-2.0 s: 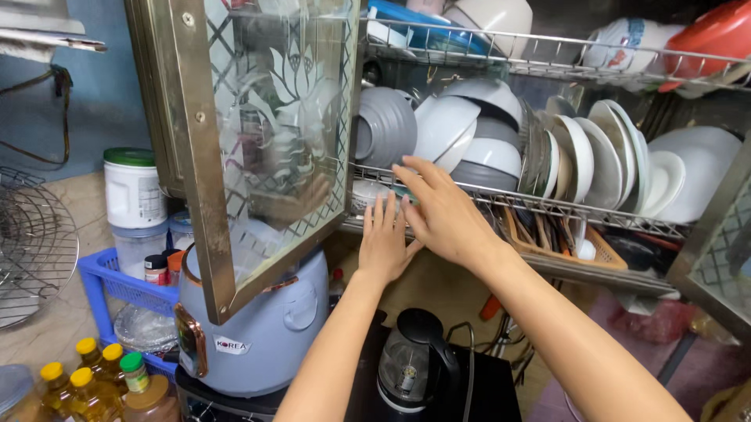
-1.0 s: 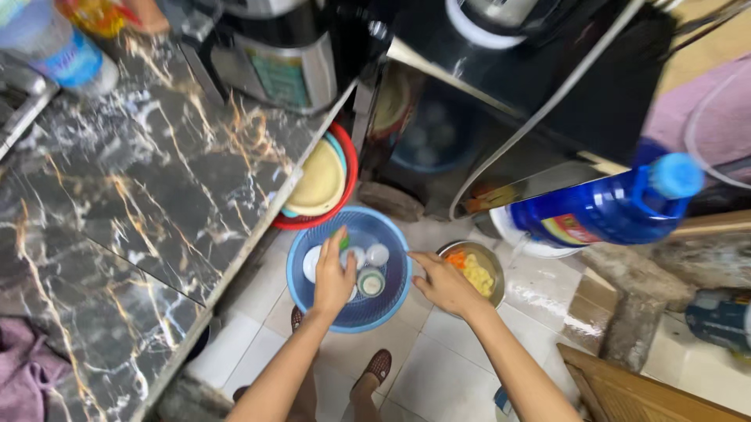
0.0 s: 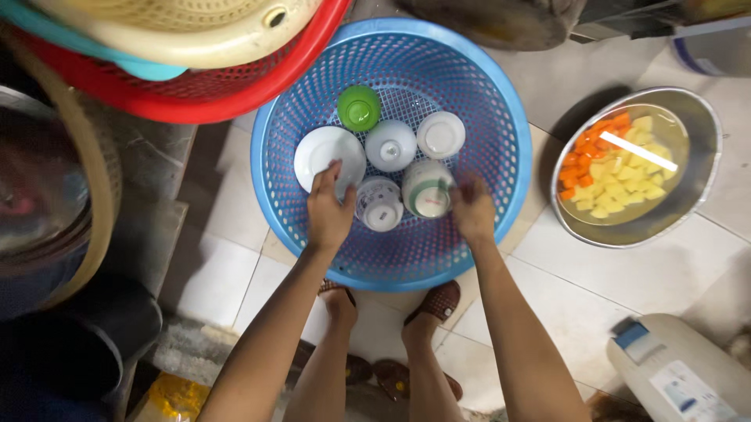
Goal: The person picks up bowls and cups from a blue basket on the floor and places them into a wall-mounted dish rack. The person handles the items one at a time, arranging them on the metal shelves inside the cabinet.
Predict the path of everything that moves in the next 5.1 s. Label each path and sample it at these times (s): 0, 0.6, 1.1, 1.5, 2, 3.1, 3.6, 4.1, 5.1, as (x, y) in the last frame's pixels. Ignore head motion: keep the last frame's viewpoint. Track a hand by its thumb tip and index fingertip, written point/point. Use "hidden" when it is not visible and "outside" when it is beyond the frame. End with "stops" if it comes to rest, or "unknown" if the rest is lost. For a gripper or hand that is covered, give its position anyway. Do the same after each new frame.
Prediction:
small green bowl: (358, 108) (368, 104) (395, 133) hidden hidden hidden hidden hidden hidden
small white saucer: (440, 135) (442, 130) (505, 179) hidden hidden hidden hidden hidden hidden
left hand: (350, 186)/(338, 162) (380, 115)/(345, 102) (391, 169)/(391, 159) unknown
right hand: (454, 191)/(467, 178) (435, 144)/(460, 147) (492, 193)/(504, 190) outside unknown

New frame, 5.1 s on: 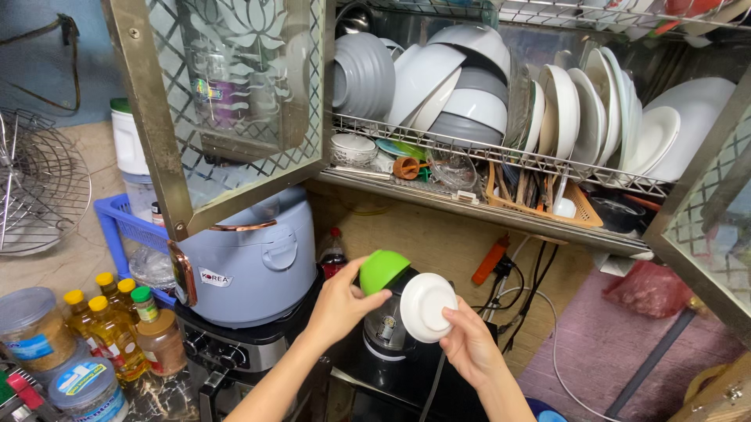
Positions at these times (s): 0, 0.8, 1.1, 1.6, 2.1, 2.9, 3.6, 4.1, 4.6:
small green bowl: (383, 271) (435, 115) (438, 117) (425, 119) stops
small white saucer: (428, 307) (450, 235) (453, 231) (458, 218) (442, 219) (500, 119) (490, 138) (480, 134) (501, 140)
left hand: (387, 298)/(370, 258) (436, 147)/(433, 95) (436, 125)/(438, 89) (438, 175)/(436, 150) (424, 219)/(436, 206) (448, 216)/(448, 180) (437, 222)/(439, 197) (425, 219)/(425, 194) (407, 220)/(407, 193)
right hand: (446, 309)/(435, 296) (472, 232)/(462, 226) (475, 227)/(466, 223) (482, 214)/(470, 211) (465, 221)/(453, 212) (526, 125)/(530, 110) (501, 152)/(510, 127) (471, 151)/(483, 105) (430, 155)/(418, 112)

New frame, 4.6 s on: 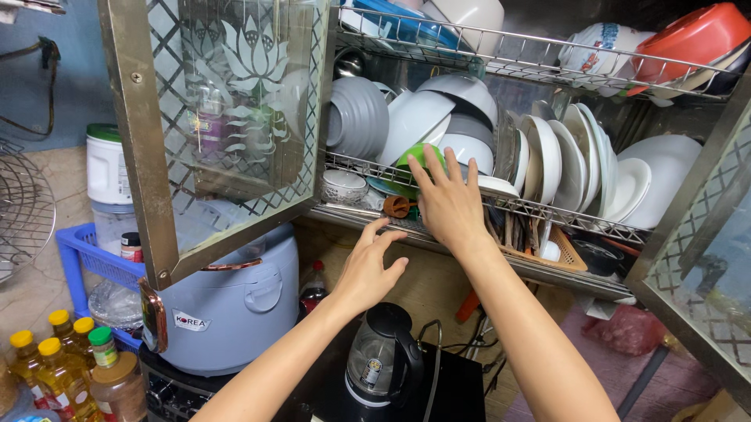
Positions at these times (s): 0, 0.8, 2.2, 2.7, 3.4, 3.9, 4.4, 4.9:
left hand: (403, 264)/(402, 235) (401, 290)/(395, 261) outside outside outside outside outside outside
right hand: (425, 198)/(415, 157) (404, 262)/(396, 231) outside outside outside outside outside outside

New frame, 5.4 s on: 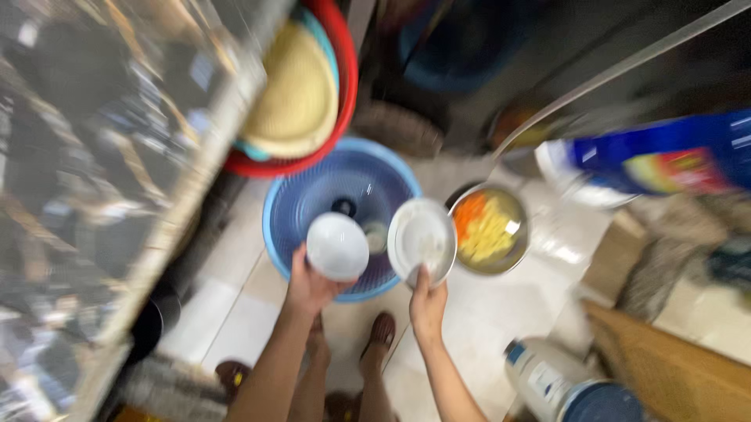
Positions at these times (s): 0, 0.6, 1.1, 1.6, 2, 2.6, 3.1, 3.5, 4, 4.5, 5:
white plate with faint flower print: (421, 243) (624, 356) hidden hidden hidden hidden hidden hidden hidden hidden hidden
plain white bowl: (337, 246) (289, 273) hidden hidden hidden hidden hidden hidden hidden hidden hidden
left hand: (302, 244)/(337, 236) (174, 219)/(306, 182) unknown
right hand: (424, 268)/(426, 259) (645, 396)/(717, 336) unknown

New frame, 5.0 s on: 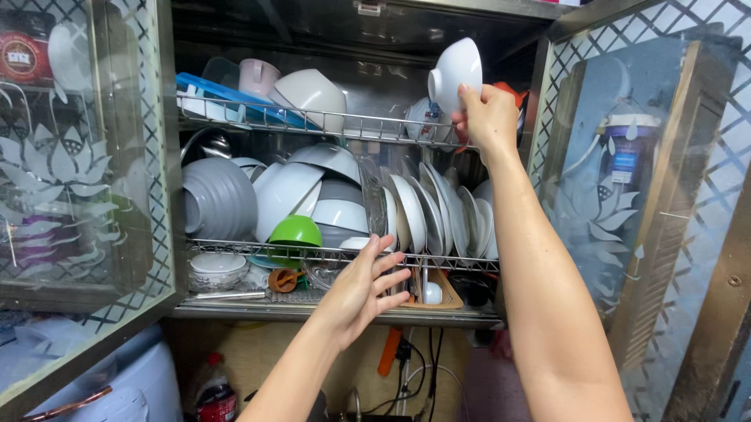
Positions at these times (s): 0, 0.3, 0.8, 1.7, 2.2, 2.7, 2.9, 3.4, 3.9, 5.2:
plain white bowl: (455, 76) (451, 91) (460, 113) hidden hidden hidden hidden hidden hidden hidden
left hand: (372, 238)/(390, 239) (372, 247)/(393, 246) (369, 257)/(388, 253) outside outside outside outside outside outside outside
right hand: (463, 86)/(459, 101) (459, 90)/(455, 107) (466, 106)/(477, 119) outside outside outside outside outside outside outside

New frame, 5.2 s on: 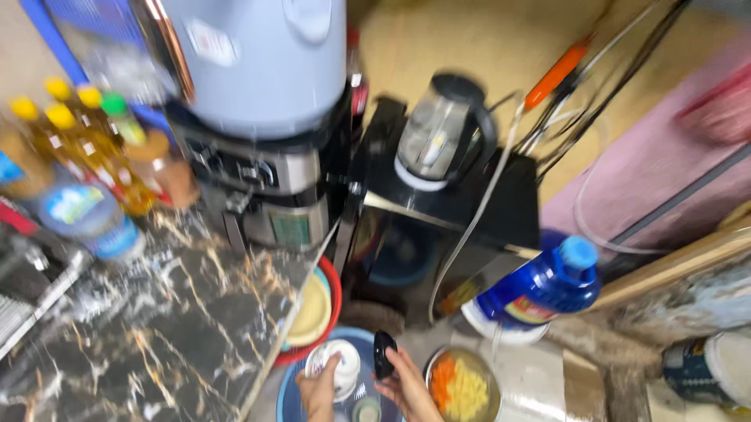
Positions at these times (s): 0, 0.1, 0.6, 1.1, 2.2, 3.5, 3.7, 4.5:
white bowl with floral pattern: (334, 367) (337, 359) (315, 312) (352, 230) (418, 96) outside outside hidden
small black dish: (384, 354) (392, 348) (427, 285) (553, 53) outside outside stops
left hand: (339, 356)/(312, 369) (341, 345)/(322, 349) (316, 301)/(310, 292) (350, 213)/(350, 207) (408, 81)/(392, 79) outside outside outside
right hand: (389, 351)/(386, 347) (397, 347)/(393, 338) (445, 290)/(436, 267) (590, 38)/(574, 29) outside outside/(604, 6) outside unknown

